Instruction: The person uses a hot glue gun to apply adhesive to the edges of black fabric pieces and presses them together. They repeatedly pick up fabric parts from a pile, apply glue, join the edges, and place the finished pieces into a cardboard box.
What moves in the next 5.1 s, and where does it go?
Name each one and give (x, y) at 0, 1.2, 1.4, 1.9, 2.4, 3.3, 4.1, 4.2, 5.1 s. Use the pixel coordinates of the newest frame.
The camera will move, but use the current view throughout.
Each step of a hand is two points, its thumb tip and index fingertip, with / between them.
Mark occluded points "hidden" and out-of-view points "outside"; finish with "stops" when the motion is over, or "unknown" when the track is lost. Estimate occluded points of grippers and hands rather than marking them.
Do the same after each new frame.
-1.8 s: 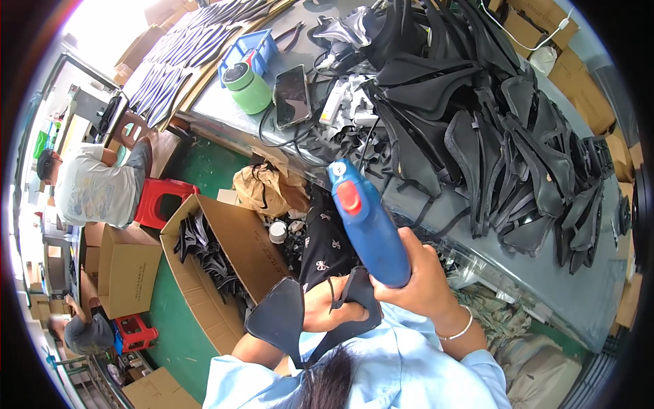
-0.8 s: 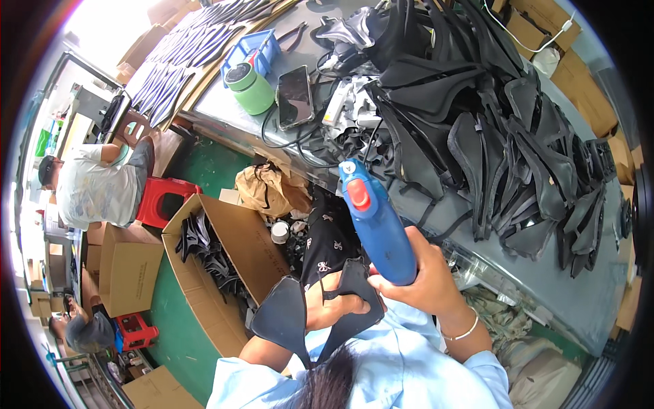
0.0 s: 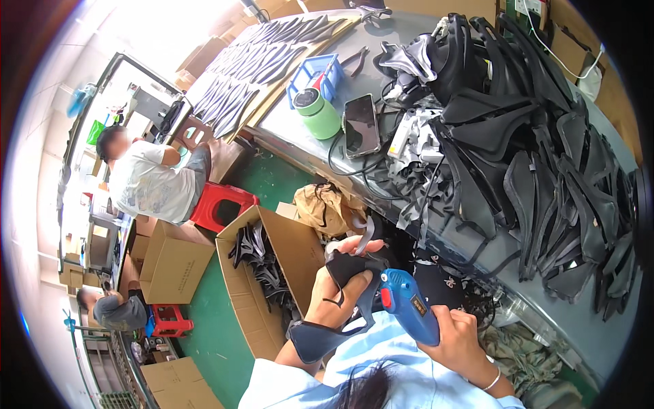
blue handheld power tool with red button: (409, 305) (462, 241) (478, 229) (427, 294) (422, 300) (419, 307) (433, 299) (428, 302) (490, 294)
black forked fabric piece: (335, 302) (382, 321) (399, 290) (326, 260) (316, 262) (293, 254) (269, 331) (283, 346) hidden
left hand: (367, 279)/(366, 241) (412, 319)/(431, 291) (403, 309)/(418, 272) (334, 281)/(334, 253) (335, 290)/(336, 260) (338, 283)/(346, 259) (269, 326)/(273, 326) (287, 337)/(291, 335) (519, 186)/(499, 160)
right hand: (418, 338)/(432, 314) (439, 300)/(458, 268) (443, 282)/(466, 258) (415, 332)/(444, 304) (422, 336)/(443, 305) (427, 340)/(441, 313) (429, 335)/(446, 310) (427, 337)/(443, 311) (461, 318)/(489, 302)

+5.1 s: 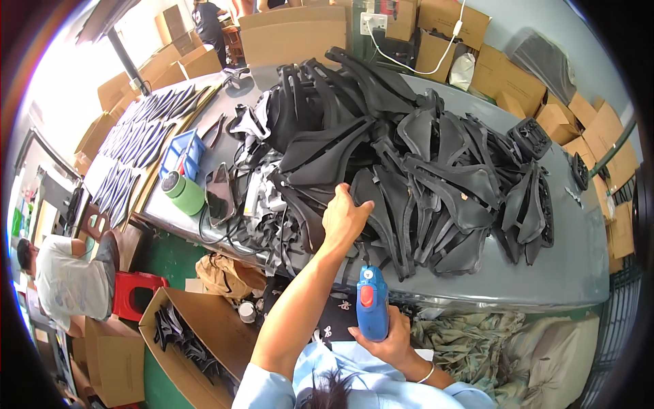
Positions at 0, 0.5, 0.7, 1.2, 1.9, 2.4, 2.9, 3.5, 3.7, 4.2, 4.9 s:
blue handheld power tool with red button: (372, 303) (413, 239) (380, 247) (352, 271) (298, 338) (303, 318) (351, 242) (309, 326) (306, 330) (316, 326) (315, 330)
black forked fabric piece: (383, 213) (341, 293) (324, 308) (258, 296) (237, 299) (261, 321) (291, 317) (204, 331) (205, 334) (192, 325) (193, 329)
left hand: (371, 201)/(348, 186) (313, 296)/(316, 276) (304, 303)/(308, 289) (249, 302)/(256, 287) (240, 356)/(252, 304) (269, 345)/(265, 317) (322, 365)/(328, 360) (213, 334)/(223, 291) (218, 338)/(223, 297) (215, 318)/(231, 291) (220, 323)/(210, 296)
right hand: (353, 332)/(375, 310) (376, 282)/(400, 264) (364, 292)/(380, 271) (332, 324)/(351, 296) (307, 377)/(318, 343) (309, 357)/(321, 319) (320, 307)/(338, 274) (315, 363)/(325, 332) (312, 368)/(322, 335) (334, 356)/(334, 326) (333, 358)/(331, 330)

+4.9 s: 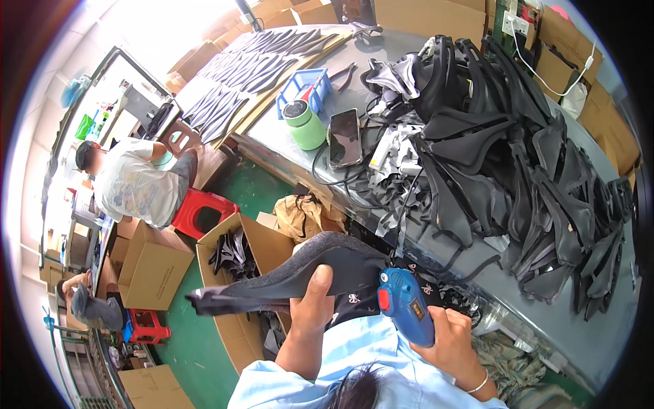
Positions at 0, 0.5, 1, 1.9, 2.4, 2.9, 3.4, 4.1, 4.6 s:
blue handheld power tool with red button: (407, 306) (402, 307) (400, 310) (401, 316) (382, 318) (403, 305) (402, 309) (397, 320) (384, 319)
black forked fabric piece: (301, 274) (297, 283) (286, 237) (336, 280) (309, 279) (310, 304) (298, 314) (281, 277) (294, 274)
left hand: (329, 273)/(324, 240) (354, 273)/(351, 247) (357, 283)/(369, 261) (385, 305)/(390, 287) (331, 250)/(329, 227) (347, 270)/(342, 242) (358, 279)/(363, 259) (352, 294)/(365, 279) (363, 299)/(377, 275)
right hand: (410, 340)/(426, 311) (404, 343)/(420, 312) (410, 342)/(424, 318) (399, 357)/(417, 322) (385, 356)/(403, 323) (408, 342)/(424, 312) (409, 343)/(423, 315) (413, 348)/(421, 326) (398, 349)/(407, 325)

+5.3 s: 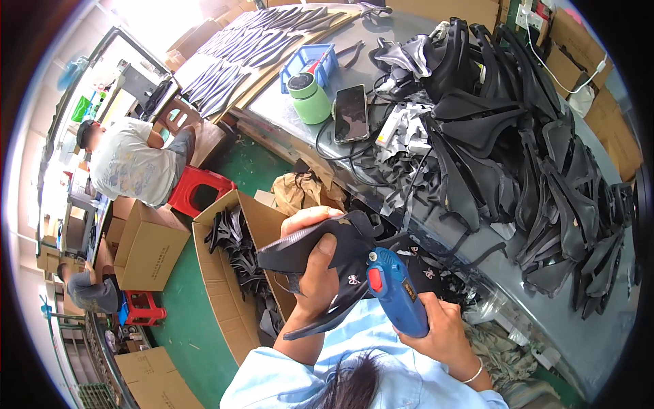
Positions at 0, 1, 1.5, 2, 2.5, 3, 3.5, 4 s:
blue handheld power tool with red button: (395, 291) (393, 294) (392, 298) (431, 242) (413, 242) (416, 281) (397, 300) (426, 263)
black forked fabric piece: (322, 264) (328, 275) (341, 270) (358, 313) (363, 321) (343, 286) (345, 280) (364, 310)
left hand: (330, 242)/(318, 212) (355, 263)/(361, 233) (361, 269)/(372, 242) (399, 309)/(408, 285) (405, 319)/(410, 307) (377, 278)/(378, 234) (371, 274)/(381, 236) (389, 325)/(407, 291)
right hand: (402, 327)/(415, 301) (402, 328)/(419, 302) (401, 329)/(416, 304) (405, 297)/(437, 259) (414, 288)/(431, 258) (413, 320)/(432, 291) (406, 333)/(418, 310) (409, 314)/(430, 280)

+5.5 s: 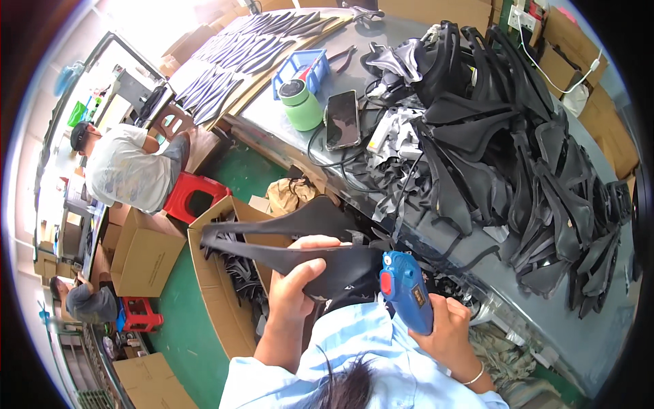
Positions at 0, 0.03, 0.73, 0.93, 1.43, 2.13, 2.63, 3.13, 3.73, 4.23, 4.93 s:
blue handheld power tool with red button: (407, 291) (406, 292) (387, 303) (397, 292) (401, 292) (417, 284) (468, 284) (527, 284) (462, 260) (393, 299) (446, 244)
black forked fabric piece: (301, 248) (300, 248) (281, 238) (285, 253) (253, 339) hidden hidden hidden hidden hidden hidden
black forked fabric piece: (562, 208) (562, 208) (562, 208) (562, 208) (562, 208) (562, 208) (562, 208) (512, 208) (405, 255) (364, 237) (393, 282)
left hand: (324, 266)/(334, 240) (320, 265)/(332, 239) (334, 273)/(338, 252) (287, 270)/(285, 259) (253, 339)/(257, 337) (420, 173)/(419, 170) (552, 191)/(565, 174) (493, 237)/(492, 223) (353, 238)/(399, 233) (332, 301)/(360, 242) (379, 285)/(381, 266)
right hand: (408, 330)/(426, 298) (409, 329)/(426, 298) (398, 332)/(411, 306) (403, 327)/(416, 300) (404, 325)/(414, 303) (414, 319)/(433, 296) (439, 307)/(466, 298) (483, 294)/(508, 284) (431, 303)/(464, 281) (382, 342)/(412, 310) (410, 302)/(444, 263)

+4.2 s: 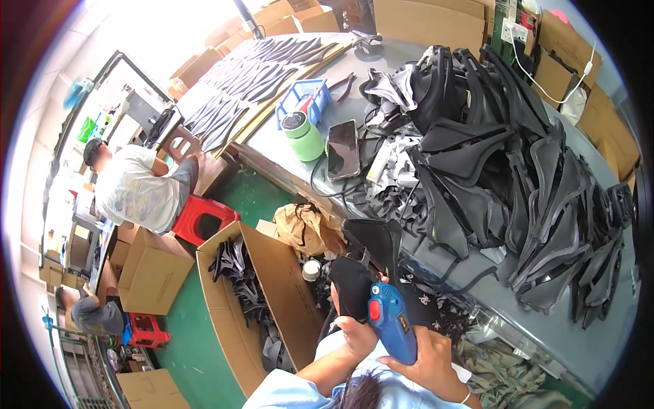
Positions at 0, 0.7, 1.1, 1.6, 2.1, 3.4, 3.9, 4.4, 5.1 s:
blue handheld power tool with red button: (391, 322) (440, 270) (485, 250) (416, 302) (399, 315) (398, 312) (399, 314) (391, 320) (396, 305)
black forked fabric piece: (363, 266) (390, 307) (397, 306) (323, 292) (310, 307) (291, 291) (284, 241) (324, 265) (332, 280)
left hand: (331, 325)/(360, 270) (376, 310)/(379, 292) (407, 358)/(419, 346) (322, 291)/(351, 253) (321, 304)/(338, 258) (342, 278)/(333, 253) (358, 280)/(362, 262) (380, 289)/(381, 269) (376, 328)/(398, 284)
right hand: (380, 363)/(410, 332) (406, 326)/(439, 289) (440, 299)/(461, 278) (402, 339)/(425, 313) (394, 355)/(414, 325) (401, 350)/(415, 324) (408, 346)/(420, 320) (396, 359)/(405, 331) (394, 347)/(411, 313)

